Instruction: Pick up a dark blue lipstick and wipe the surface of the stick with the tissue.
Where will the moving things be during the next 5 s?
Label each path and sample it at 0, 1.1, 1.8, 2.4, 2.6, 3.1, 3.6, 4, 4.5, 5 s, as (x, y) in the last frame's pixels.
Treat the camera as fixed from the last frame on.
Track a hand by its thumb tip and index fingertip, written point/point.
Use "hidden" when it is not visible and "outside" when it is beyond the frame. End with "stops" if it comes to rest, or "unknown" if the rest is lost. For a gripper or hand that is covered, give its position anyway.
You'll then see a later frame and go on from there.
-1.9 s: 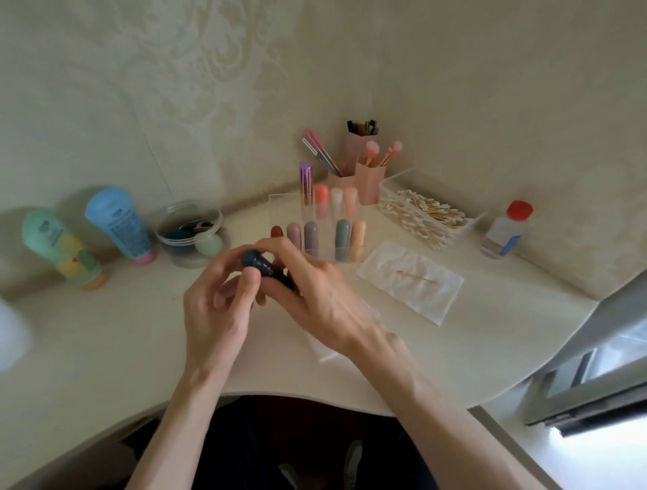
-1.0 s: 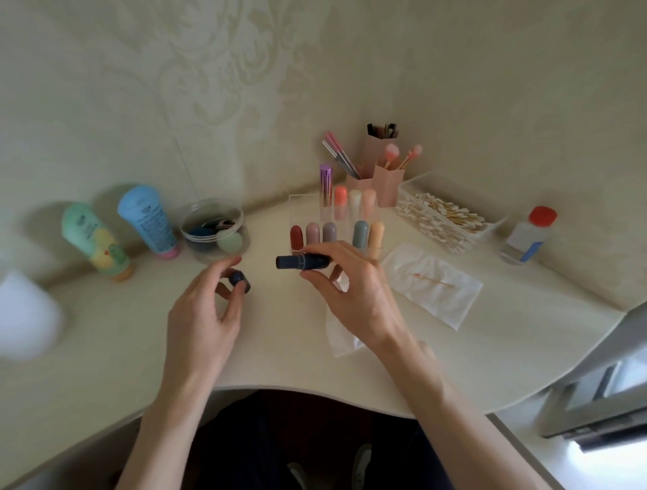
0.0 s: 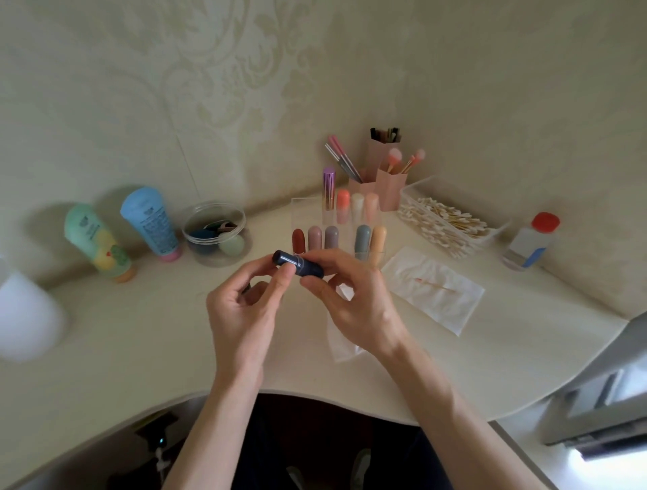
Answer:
dark blue lipstick: (299, 264) (286, 274) (286, 272) (281, 267) (283, 265) (285, 266) (285, 266) (283, 266) (288, 265) (311, 275)
lipstick-stained white tissue: (344, 331) (344, 331) (344, 331) (344, 331) (344, 331) (335, 324) (338, 312) (342, 312) (343, 300) (348, 304)
left hand: (286, 266)/(281, 256) (270, 273)/(277, 272) (275, 275)/(281, 269) (289, 278)/(292, 272) (290, 277)/(294, 275) (292, 278)/(296, 277) (291, 278)/(295, 276) (289, 277)/(293, 275) (292, 279)/(298, 274) (310, 292)/(317, 277)
right hand: (308, 278)/(306, 257) (294, 289)/(297, 269) (304, 275)/(297, 283) (364, 247)/(352, 254) (346, 282)/(347, 275) (341, 295)/(323, 269) (314, 317)/(321, 267) (328, 302)/(331, 281) (342, 290)/(340, 280) (340, 271)/(338, 268)

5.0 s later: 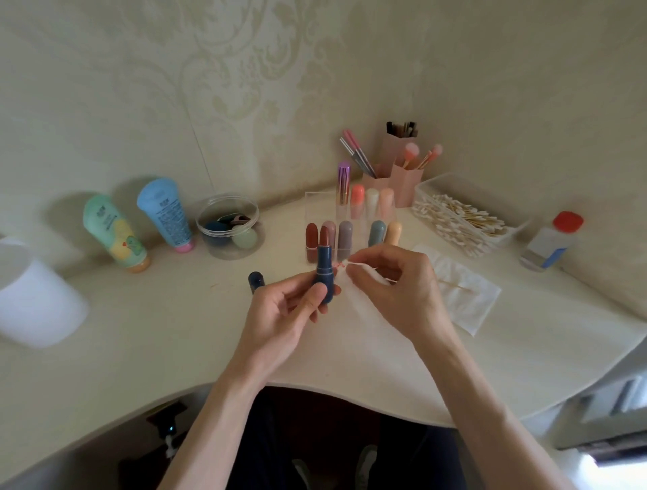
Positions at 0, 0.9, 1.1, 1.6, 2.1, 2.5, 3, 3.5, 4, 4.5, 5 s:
dark blue lipstick: (325, 270) (325, 268) (325, 267) (324, 265) (327, 266) (325, 263) (331, 268) (329, 267) (339, 263) stops
lipstick-stained white tissue: (362, 300) (346, 297) (340, 298) (331, 286) (329, 285) (335, 282) (328, 284) (325, 280) (331, 276) (329, 279) (322, 275)
left hand: (324, 287)/(331, 272) (314, 279)/(323, 275) (316, 282)/(322, 277) (312, 279)/(321, 279) (312, 279)/(323, 278) (312, 277)/(327, 279) (312, 275)/(334, 280) (327, 295)/(318, 277) (323, 289)/(323, 278) (327, 294)/(317, 282) (322, 290)/(325, 281)
right hand: (354, 267)/(353, 264) (342, 278)/(325, 264) (333, 272)/(324, 265) (341, 266)/(333, 257) (332, 269)/(321, 268) (339, 266)/(334, 259) (327, 270)/(319, 268) (327, 271)/(321, 271) (335, 268)/(324, 267) (333, 274)/(323, 279) (331, 270)/(320, 269)

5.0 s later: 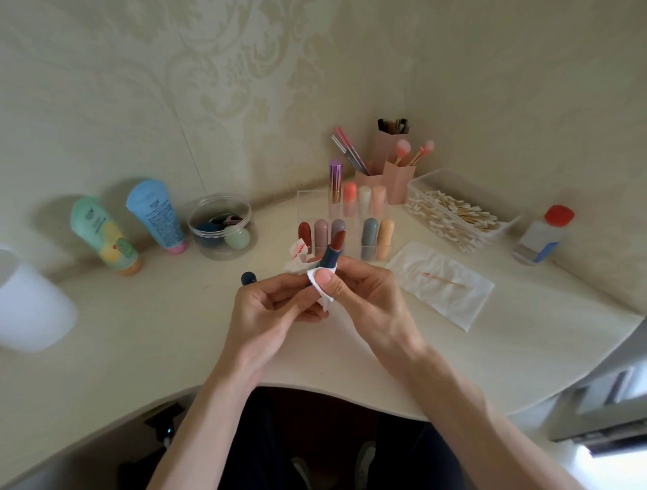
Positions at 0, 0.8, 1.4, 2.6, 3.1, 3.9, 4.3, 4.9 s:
left hand: (315, 289)/(318, 280) (314, 289)/(323, 281) (319, 289)/(319, 273) (323, 297)/(309, 284) (317, 288)/(306, 279) (309, 287)/(305, 280) (305, 280)/(314, 282) (318, 291)/(308, 283)

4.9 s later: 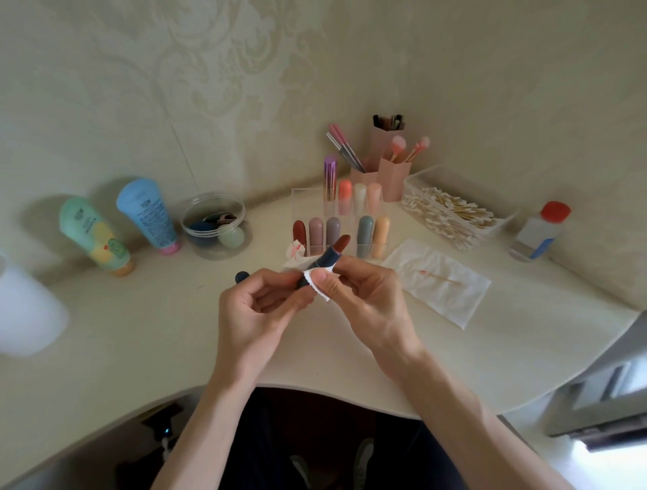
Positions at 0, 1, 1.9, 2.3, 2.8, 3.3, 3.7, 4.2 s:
dark blue lipstick: (323, 263) (325, 263) (320, 266) (303, 268) (314, 262) (320, 257) stops
lipstick-stained white tissue: (310, 274) (319, 270) (318, 276) (357, 267) (375, 292) (371, 295) stops
left hand: (313, 291)/(302, 282) (314, 290)/(304, 279) (325, 297)/(305, 282) (313, 288)/(306, 275) (320, 275)/(314, 267) (330, 269)/(317, 258) (327, 263)/(308, 258) (321, 276)/(303, 257)
right hand: (320, 267)/(313, 269) (327, 267)/(312, 275) (323, 273)/(315, 275) (364, 254)/(358, 255) (374, 259)/(382, 265) (368, 265)/(371, 265) (380, 279)/(370, 268) (376, 277)/(366, 262)

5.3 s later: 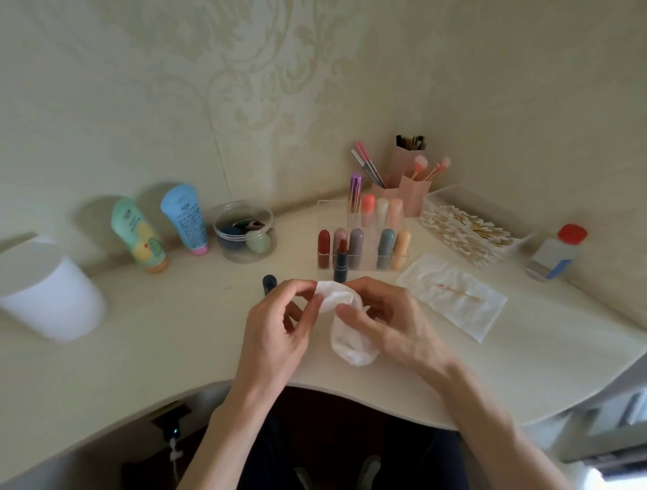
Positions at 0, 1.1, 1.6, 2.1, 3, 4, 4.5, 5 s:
dark blue lipstick cap: (270, 285) (295, 285) (296, 288) (299, 293) (319, 292) stops
lipstick-stained white tissue: (347, 321) (349, 327) (326, 328) (325, 326) (336, 320) stops
left hand: (317, 299)/(315, 293) (292, 283)/(293, 276) (295, 287)/(298, 281) (307, 299)/(306, 290) (314, 291)/(321, 285) (313, 289)/(324, 304) (312, 286)/(320, 315) (309, 285)/(322, 284)
right hand: (337, 304)/(337, 301) (344, 303)/(341, 306) (331, 298)/(315, 290) (317, 307)/(314, 300) (331, 298)/(330, 298) stops

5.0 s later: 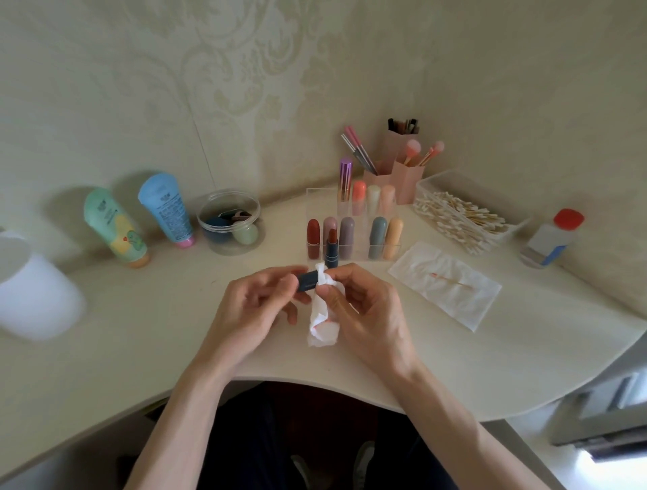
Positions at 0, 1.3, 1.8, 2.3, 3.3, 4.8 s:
dark blue lipstick cap: (306, 281) (301, 283) (302, 285) (304, 283) (302, 287) (277, 277)
lipstick-stained white tissue: (325, 310) (319, 313) (318, 315) (317, 315) (320, 316) (360, 316)
left hand: (296, 277)/(311, 275) (302, 290)/(306, 273) (301, 290)/(305, 277) (296, 280)/(305, 299) (306, 299)/(304, 281) (281, 284)/(282, 251)
right hand: (321, 288)/(318, 288) (319, 290)/(315, 287) (319, 291)/(313, 287) (320, 291)/(314, 285) (321, 289)/(315, 289) (398, 269)/(393, 268)

